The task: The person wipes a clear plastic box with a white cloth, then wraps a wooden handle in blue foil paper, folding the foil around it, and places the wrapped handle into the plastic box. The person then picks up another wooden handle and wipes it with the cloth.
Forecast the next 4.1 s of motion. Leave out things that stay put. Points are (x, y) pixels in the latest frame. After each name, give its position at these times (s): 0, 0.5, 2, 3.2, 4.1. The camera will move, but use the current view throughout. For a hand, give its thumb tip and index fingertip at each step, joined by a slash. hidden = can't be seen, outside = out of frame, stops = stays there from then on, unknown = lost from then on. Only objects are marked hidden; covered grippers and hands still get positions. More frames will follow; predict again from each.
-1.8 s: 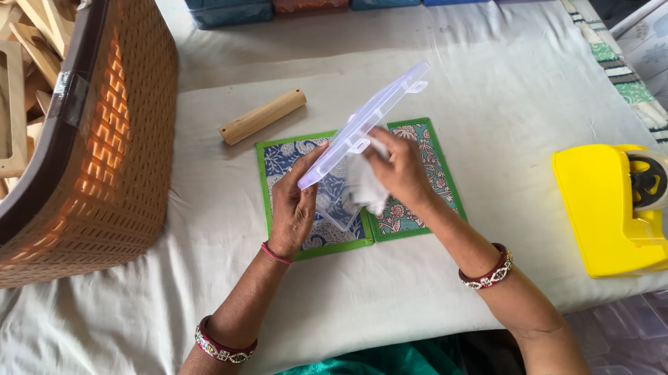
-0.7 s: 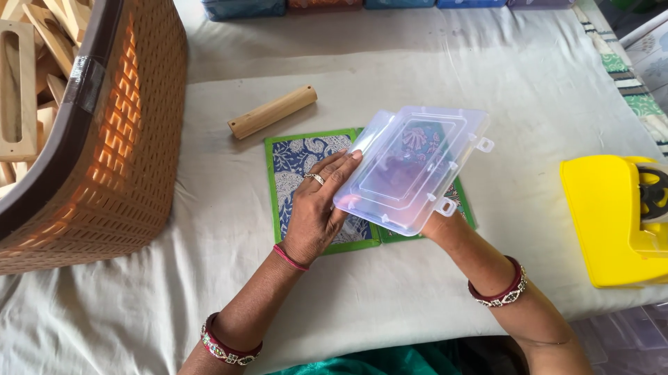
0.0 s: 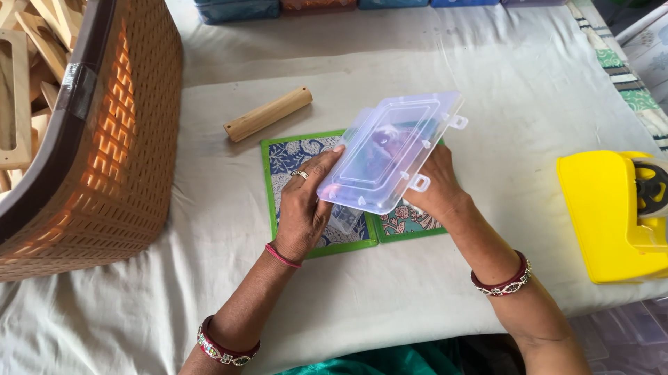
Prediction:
clear plastic box with hinged lid: (381, 158) (290, 127) (371, 174) (319, 145) (306, 134)
white cloth: (402, 203) (415, 138) (353, 204) (409, 131) (357, 175)
left hand: (344, 181)/(340, 146) (236, 150)/(272, 139) (310, 163)/(317, 137) (298, 159)/(306, 164) (285, 165)/(292, 158)
right hand: (385, 167)/(383, 137) (428, 129)/(413, 108) (371, 231)/(372, 178) (418, 126)/(418, 101) (362, 188)/(362, 162)

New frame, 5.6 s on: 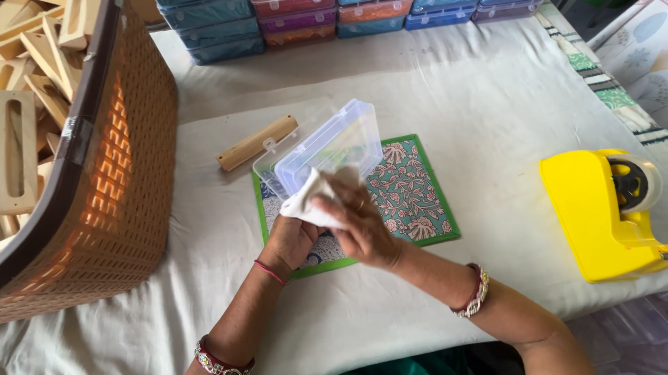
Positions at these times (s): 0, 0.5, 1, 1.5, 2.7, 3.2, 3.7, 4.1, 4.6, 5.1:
clear plastic box with hinged lid: (324, 151) (330, 159) (331, 168) (329, 168) (321, 167) (311, 161) (340, 180) (339, 176) (354, 162) (363, 163)
white cloth: (316, 199) (322, 184) (391, 133) (390, 143) (333, 192) (350, 198) (437, 115) (469, 148) (455, 132) (455, 132)
left hand: (305, 190)/(324, 185) (318, 193)/(330, 185) (327, 205)/(332, 186) (316, 207)/(326, 189) (316, 203)/(324, 191) (301, 195)/(310, 181) (300, 186)/(309, 179) (302, 168)/(303, 157) (306, 179)/(290, 158) (300, 181)/(291, 157)
right hand: (332, 215)/(318, 194) (341, 210)/(336, 177) (394, 139)/(398, 112) (389, 149)/(394, 128) (352, 195)/(338, 185) (362, 191)/(345, 197) (454, 120)/(445, 110) (414, 127)/(424, 108) (392, 139)/(395, 138) (391, 150)/(388, 149)

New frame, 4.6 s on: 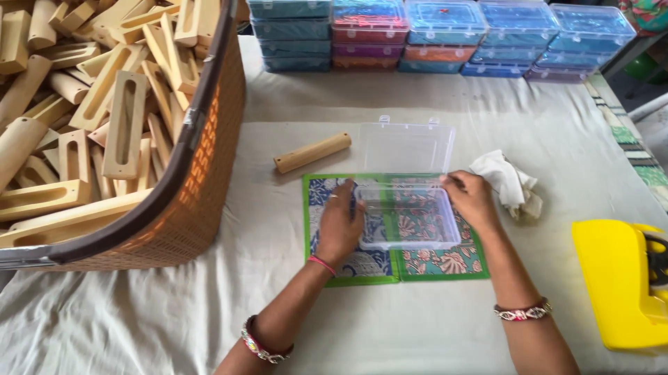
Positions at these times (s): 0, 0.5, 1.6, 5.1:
clear plastic box with hinged lid: (406, 193) (407, 195) (420, 103) hidden
left hand: (361, 201)/(349, 179) (356, 202)/(350, 178) (355, 191)/(352, 174) outside
right hand: (444, 178)/(445, 178) (442, 188)/(437, 186) (446, 92)/(443, 92) (293, 250)/(281, 239)

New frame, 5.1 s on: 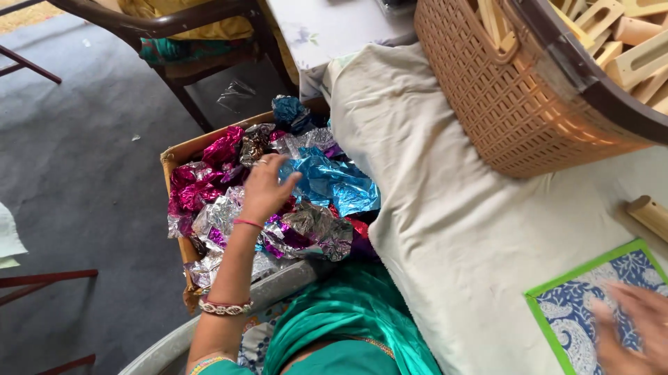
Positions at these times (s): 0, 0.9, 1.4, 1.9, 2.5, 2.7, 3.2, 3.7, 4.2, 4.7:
blue and silver foil sheet: (332, 181) (324, 178) (347, 164) (476, 216) outside outside outside outside outside outside
left hand: (298, 175)/(285, 158) (320, 211)/(273, 175) (342, 210)/(328, 185) (311, 212)/(298, 214) (429, 204)/(436, 155) outside outside outside outside outside
right hand: (597, 307)/(607, 291) (349, 164)/(355, 157) (390, 153)/(387, 150) (527, 219)/(519, 213) outside outside outside outside outside outside

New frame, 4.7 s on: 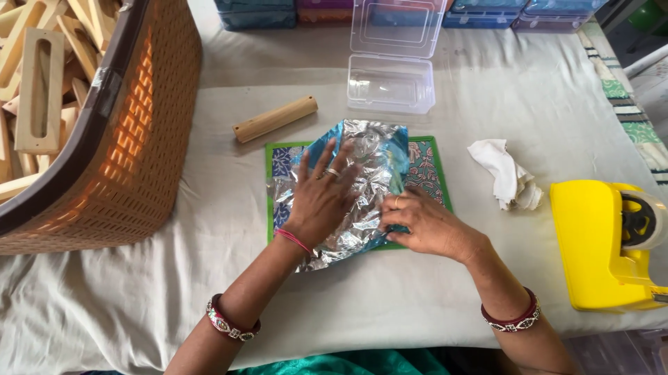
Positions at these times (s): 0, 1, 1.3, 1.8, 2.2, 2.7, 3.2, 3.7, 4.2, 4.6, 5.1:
blue and silver foil sheet: (350, 193) (376, 210) (371, 221) (377, 218) (371, 209) (380, 212) (380, 206) (384, 204) (379, 210) stops
left hand: (360, 194)/(363, 163) (345, 189)/(324, 158) (338, 186)/(315, 161) (344, 161)/(344, 159) (312, 168)/(307, 175) (368, 204)/(373, 177) (354, 201)/(355, 173) (356, 206)/(359, 176) (349, 188)/(342, 175) (332, 188)/(318, 148) (321, 184)/(316, 177)
right hand: (389, 241)/(386, 230) (411, 180)/(418, 145) (408, 182)/(410, 154) (403, 183)/(411, 150) (390, 195)/(387, 163) (397, 196)/(393, 177) (433, 168)/(435, 151) (421, 170)/(427, 151) (414, 174)/(412, 168) (415, 173)/(418, 169) (421, 228)/(415, 205)

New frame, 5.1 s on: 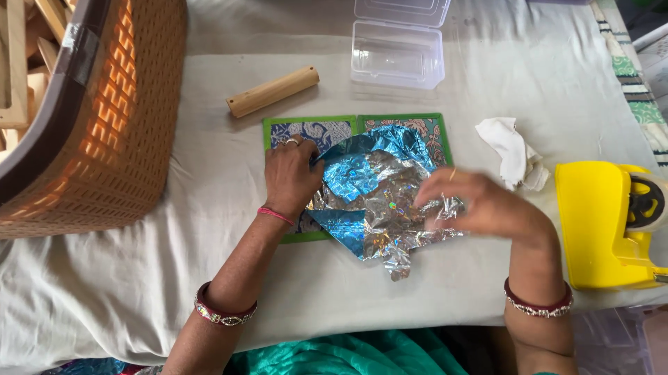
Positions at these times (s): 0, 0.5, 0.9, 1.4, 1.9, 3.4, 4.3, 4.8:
blue and silver foil sheet: (381, 194) (392, 189) (374, 167) (370, 167) (366, 168) (389, 172) (380, 179) (385, 183)
left hand: (322, 163)/(316, 156) (350, 170)/(369, 152) (383, 206)/(383, 193) (376, 188)/(363, 202) (372, 187)/(357, 202) (386, 200)/(382, 198) (380, 182)/(380, 166) (388, 230)/(402, 203)
right hand: (429, 213)/(424, 188) (402, 255)/(389, 237) (404, 196)/(407, 199) (398, 198)/(395, 188) (408, 212)/(398, 207) (585, 324)/(596, 290) (410, 154)/(418, 127) (390, 138)/(390, 137)

